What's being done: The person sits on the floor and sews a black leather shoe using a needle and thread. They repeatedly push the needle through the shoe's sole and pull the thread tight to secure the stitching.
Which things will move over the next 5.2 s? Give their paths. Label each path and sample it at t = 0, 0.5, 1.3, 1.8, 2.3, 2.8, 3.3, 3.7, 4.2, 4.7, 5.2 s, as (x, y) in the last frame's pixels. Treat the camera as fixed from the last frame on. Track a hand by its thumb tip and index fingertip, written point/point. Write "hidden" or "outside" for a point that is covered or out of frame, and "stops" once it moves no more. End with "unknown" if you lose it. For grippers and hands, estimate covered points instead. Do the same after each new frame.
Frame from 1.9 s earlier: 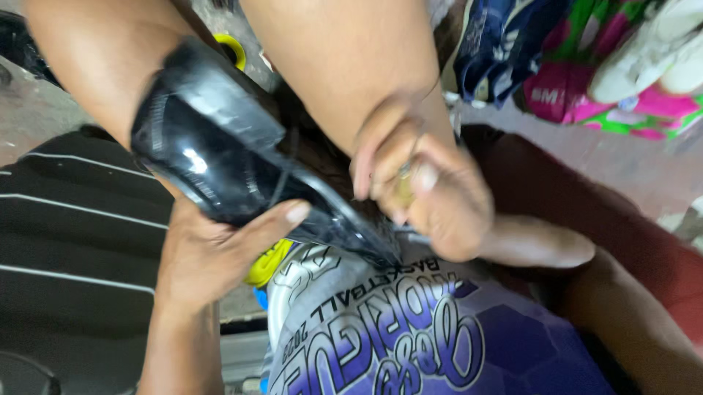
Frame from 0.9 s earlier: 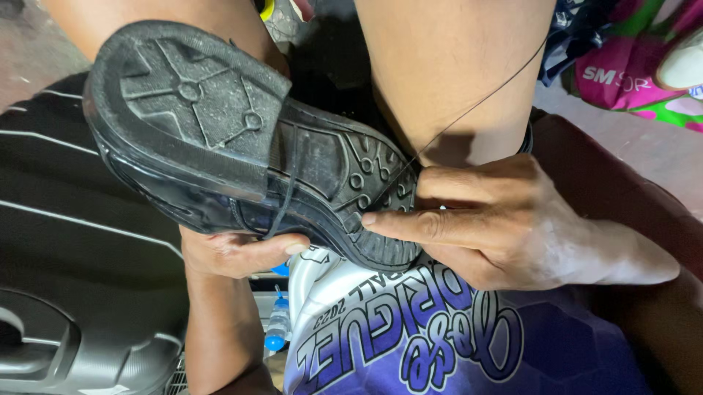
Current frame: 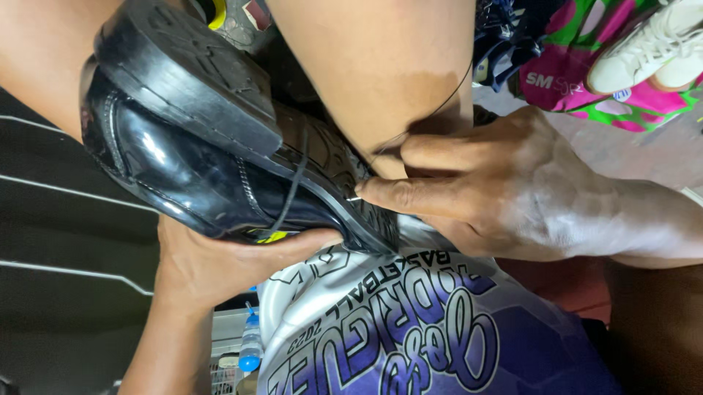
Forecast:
black leather shoe: (236, 148) (247, 132) (285, 128) (344, 128) (307, 141) (303, 144) (322, 132) (310, 152) (309, 153) (342, 130) (347, 130)
wooden-handled stitching awl: (368, 197) (418, 190) (458, 162) (483, 145) (473, 138) (474, 132) (473, 142) (473, 148) (481, 144) (485, 134) (497, 147)
black sewing thread: (439, 108) (434, 120) (137, 162) (137, 162) (81, 153) (85, 165) (186, 156) (104, 158) (95, 155) (229, 154) hidden
left hand: (333, 245)/(293, 184) (356, 229)/(305, 170) (278, 218)/(245, 199) outside/(24, 156) (244, 197)/(242, 185) (218, 202)/(221, 174) (133, 161)/(128, 163) (278, 195)/(267, 183) (214, 195)/(189, 171) (196, 186)/(174, 162) (162, 181)/(179, 192)
right hand: (430, 203)/(379, 192) (409, 209)/(375, 185) (418, 160)/(401, 158) (445, 156)/(432, 151) (440, 149)/(424, 145) (443, 146)/(426, 138) (435, 155)/(416, 148) (439, 154)/(420, 146) (444, 152)/(430, 139) (444, 153)/(438, 134) (456, 160)/(437, 143)

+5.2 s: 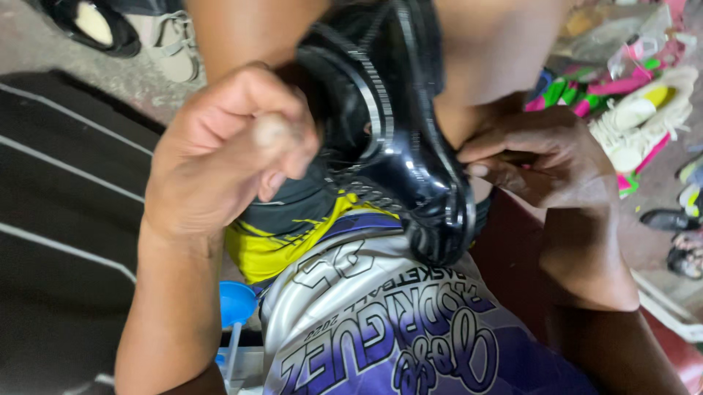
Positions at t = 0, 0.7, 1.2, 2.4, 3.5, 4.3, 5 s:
black leather shoe: (395, 132) (356, 128) (339, 131) (355, 136) (324, 95) (345, 89) (340, 94)
wooden-handled stitching awl: (514, 159) (480, 185) hidden (487, 172) (542, 170) (491, 189) (514, 178)
black sewing thread: hidden hidden (476, 123) (421, 182) (465, 183) (434, 175) (458, 227)
left hand: (290, 121)/(293, 136) (347, 169)/(362, 145) (333, 178)/(328, 140) (309, 155)/(286, 144) (445, 199)/(502, 113) (480, 223)/(498, 91) (479, 236)/(479, 82)
right hand: (477, 170)/(464, 153) (448, 174)/(436, 166) (433, 186)/(427, 171) (456, 188)/(497, 173) (500, 185)/(502, 176) (454, 196)/(459, 179) (508, 174)/(502, 145)

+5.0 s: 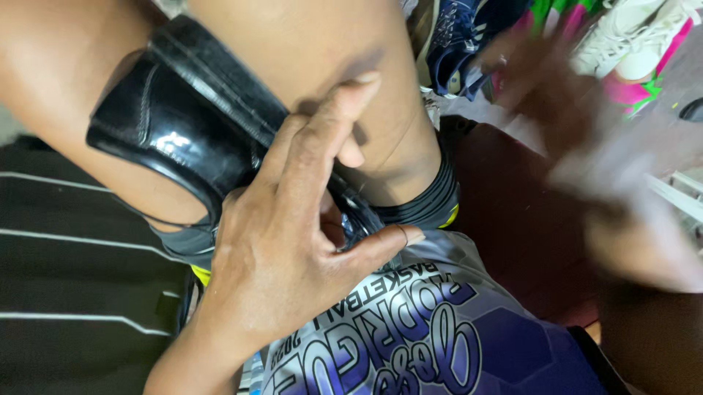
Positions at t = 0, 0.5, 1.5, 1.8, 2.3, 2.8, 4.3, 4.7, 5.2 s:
black leather shoe: (209, 132) (243, 168) (258, 161) (240, 162) (222, 166) (249, 156) (240, 189) (230, 180) (194, 191)
wooden-handled stitching awl: (444, 169) (461, 156) (402, 185) (405, 192) (407, 175) (401, 168) (391, 166) (382, 173) (435, 109)
black sewing thread: (401, 230) (385, 158) (381, 163) (409, 112) (366, 182) (381, 166) (400, 125) (391, 116) (404, 128)
left hand: (408, 248)/(349, 80) (177, 201)/(175, 188) (202, 203)/(196, 192) (224, 197)/(226, 192) (96, 218)/(103, 220) (178, 196)/(174, 188) (257, 247)/(248, 217) (248, 230)/(253, 178) (221, 264)/(192, 212)
right hand: (455, 154)/(434, 126) (461, 181)/(429, 124) (352, 229)/(351, 152) (369, 241)/(358, 143) (388, 251)/(367, 143) (380, 234)/(364, 157) (352, 184)/(383, 195) (361, 180)/(372, 191) (454, 116)/(444, 106)

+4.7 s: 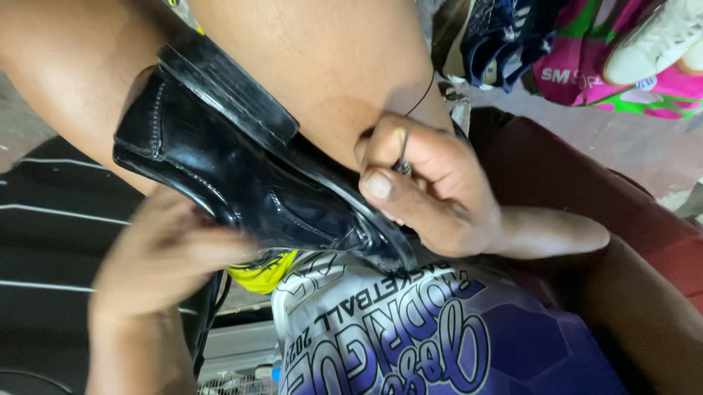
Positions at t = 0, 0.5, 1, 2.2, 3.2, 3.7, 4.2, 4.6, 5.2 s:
black leather shoe: (253, 170) (222, 177) (203, 197) (212, 149) (223, 137) (238, 141) (303, 132) (289, 150) (244, 148)
wooden-handled stitching awl: (403, 168) (463, 102) (371, 210) (334, 187) hidden hidden (441, 129) (445, 127) (360, 167)
black sewing thread: (415, 110) (429, 121) (439, 110) (412, 94) (423, 73) hidden hidden hidden (437, 77)
left hand: (269, 220)/(275, 169) (243, 249)/(217, 199) (255, 266)/(230, 235) (332, 228)/(297, 188) (335, 205)/(289, 169) (260, 213)/(238, 211) (112, 196)/(137, 174) (230, 176)/(226, 175) (237, 159)/(257, 161)
right hand: (381, 175)/(393, 186) (483, 110)/(473, 99) (376, 250)/(346, 236) (369, 191)/(341, 179) (349, 169)/(351, 164) (372, 159)/(364, 157) (402, 152)/(395, 145) (404, 147)/(395, 142) (378, 165)/(364, 161)

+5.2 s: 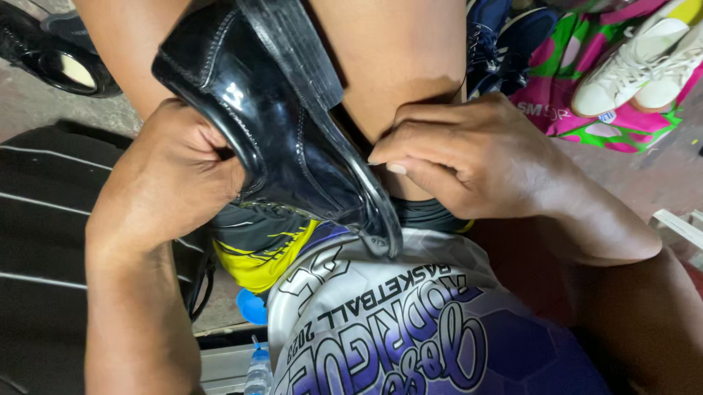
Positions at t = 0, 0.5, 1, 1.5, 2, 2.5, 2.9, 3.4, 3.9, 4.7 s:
black leather shoe: (280, 132) (280, 129) (264, 134) (273, 134) (264, 103) (256, 100) (237, 111) (262, 111) (253, 103) (262, 140)
wooden-handled stitching awl: (379, 165) (374, 162) (368, 160) (383, 160) (449, 152) (481, 172) (474, 166) (440, 173) (438, 177) (436, 183)
black sewing thread: (456, 88) (450, 93) (441, 95) (375, 163) (392, 163) (412, 168) (414, 177) (411, 213) (405, 214) (419, 114)
left hand: (260, 150)/(281, 152) (268, 169)/(279, 155) (261, 180)/(263, 159) (262, 172)/(264, 138) (357, 219)/(336, 180) (373, 162)/(363, 153) (374, 190)/(404, 121) (418, 223)/(397, 81) (417, 221)/(384, 72) (244, 179)/(244, 170)
right hand: (397, 163)/(383, 160) (396, 174)/(379, 159) (391, 172)/(382, 154) (399, 169)/(456, 142) (420, 172)/(471, 157) (413, 200)/(422, 142) (433, 196)/(430, 183) (396, 181)/(398, 167) (626, 26)/(642, 3) (405, 219)/(394, 144)

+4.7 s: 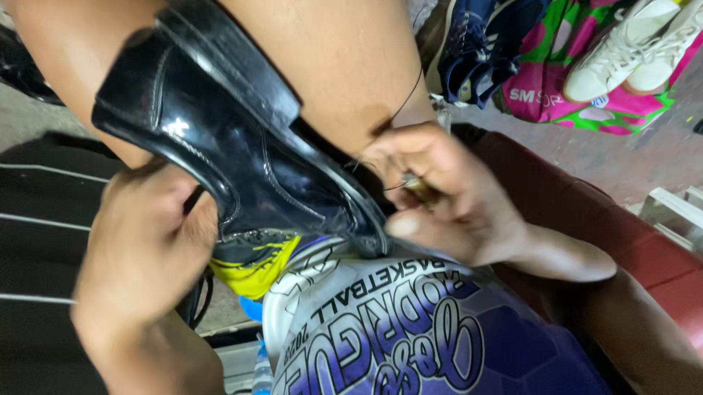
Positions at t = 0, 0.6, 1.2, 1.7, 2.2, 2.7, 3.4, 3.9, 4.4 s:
black leather shoe: (242, 148) (237, 143) (247, 156) (233, 159) (353, 125) (276, 120) (230, 171) (234, 169) (248, 149)
wooden-handled stitching awl: (415, 184) (390, 179) (442, 185) (461, 141) (386, 227) (393, 191) (424, 187) (326, 221) (340, 200)
black sewing thread: (395, 115) (376, 151) (387, 157) (386, 169) (458, 151) (450, 138) (438, 118) (436, 115) (438, 112)
left hand: (223, 190)/(223, 180) (29, 168)/(43, 189) (239, 181)/(229, 189) (200, 228)/(212, 205) (328, 191)/(315, 194) (265, 201)/(278, 156) (241, 236)/(205, 185) (244, 239)/(207, 174) (319, 241)/(256, 116)
right hand: (386, 222)/(372, 147) (343, 226)/(343, 152) (407, 225)/(395, 123) (422, 157)/(426, 163) (365, 224)/(394, 224) (349, 203)/(367, 194) (426, 185)/(409, 180) (374, 225)/(338, 210) (397, 207)/(357, 192)

